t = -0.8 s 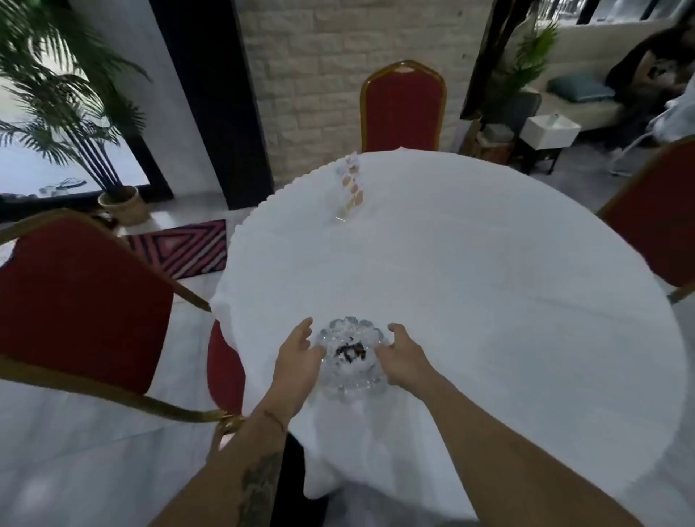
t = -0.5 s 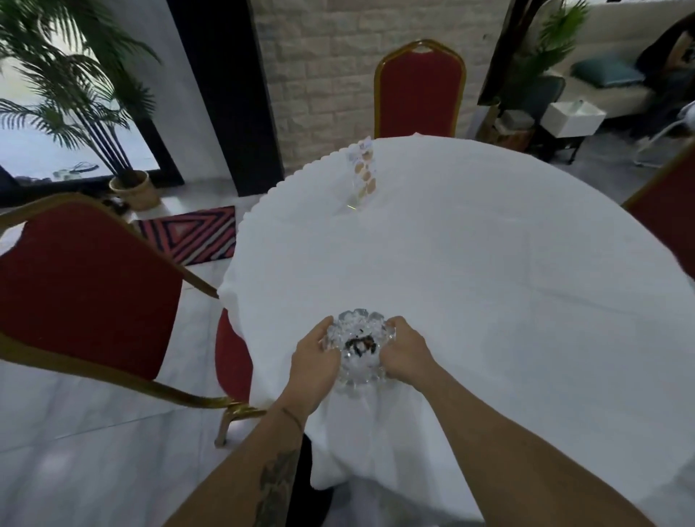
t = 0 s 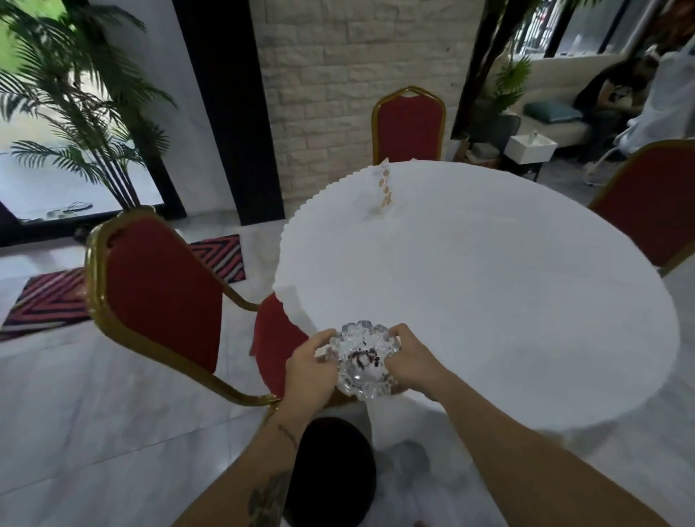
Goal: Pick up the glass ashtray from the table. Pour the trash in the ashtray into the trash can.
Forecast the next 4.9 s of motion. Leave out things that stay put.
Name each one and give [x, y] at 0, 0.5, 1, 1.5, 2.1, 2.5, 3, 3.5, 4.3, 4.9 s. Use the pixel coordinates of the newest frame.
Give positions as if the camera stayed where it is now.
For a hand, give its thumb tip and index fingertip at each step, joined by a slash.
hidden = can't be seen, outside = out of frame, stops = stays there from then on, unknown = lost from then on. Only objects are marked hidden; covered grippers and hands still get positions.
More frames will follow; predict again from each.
glass ashtray: [364, 359] [289, 447] [307, 462] [318, 455] [320, 460] [323, 468] [323, 461] [324, 459] [323, 458] [318, 456]
left hand: [331, 355]/[336, 332] [256, 452]/[265, 418] [287, 464]/[292, 440] [300, 456]/[304, 441] [303, 474]/[314, 456] [303, 480]/[318, 460] [301, 468]/[316, 461] [302, 468]/[316, 459] stops
right hand: [397, 364]/[384, 341] [296, 445]/[298, 417] [327, 462]/[316, 437] [333, 458]/[327, 440] [337, 473]/[327, 453] [334, 480]/[329, 459] [339, 472]/[330, 460] [339, 469]/[330, 456] [338, 469]/[332, 456] [334, 465]/[327, 452]

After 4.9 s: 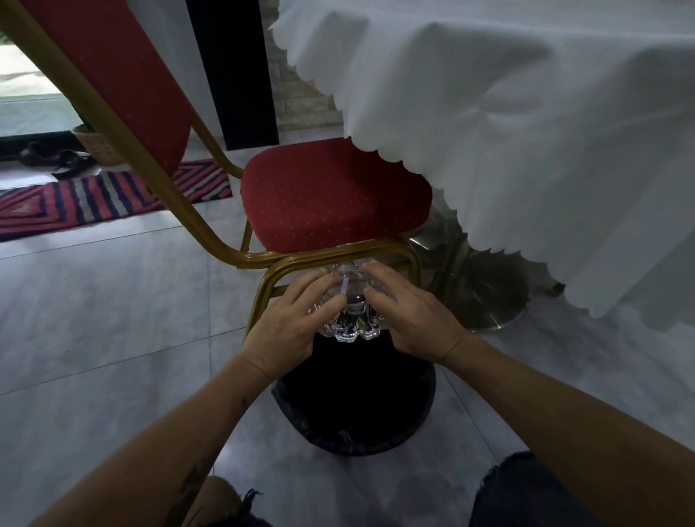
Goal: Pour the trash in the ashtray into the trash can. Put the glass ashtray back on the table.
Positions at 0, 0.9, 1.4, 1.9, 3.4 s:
glass ashtray: [353, 301] [355, 335] [336, 319] [260, 13] outside
left hand: [318, 314]/[343, 293] [328, 325]/[337, 305] [299, 304]/[312, 292] [152, 10]/outside outside
right hand: [384, 307]/[369, 293] [386, 322]/[368, 293] [369, 303]/[359, 281] [333, 30]/[301, 1] outside

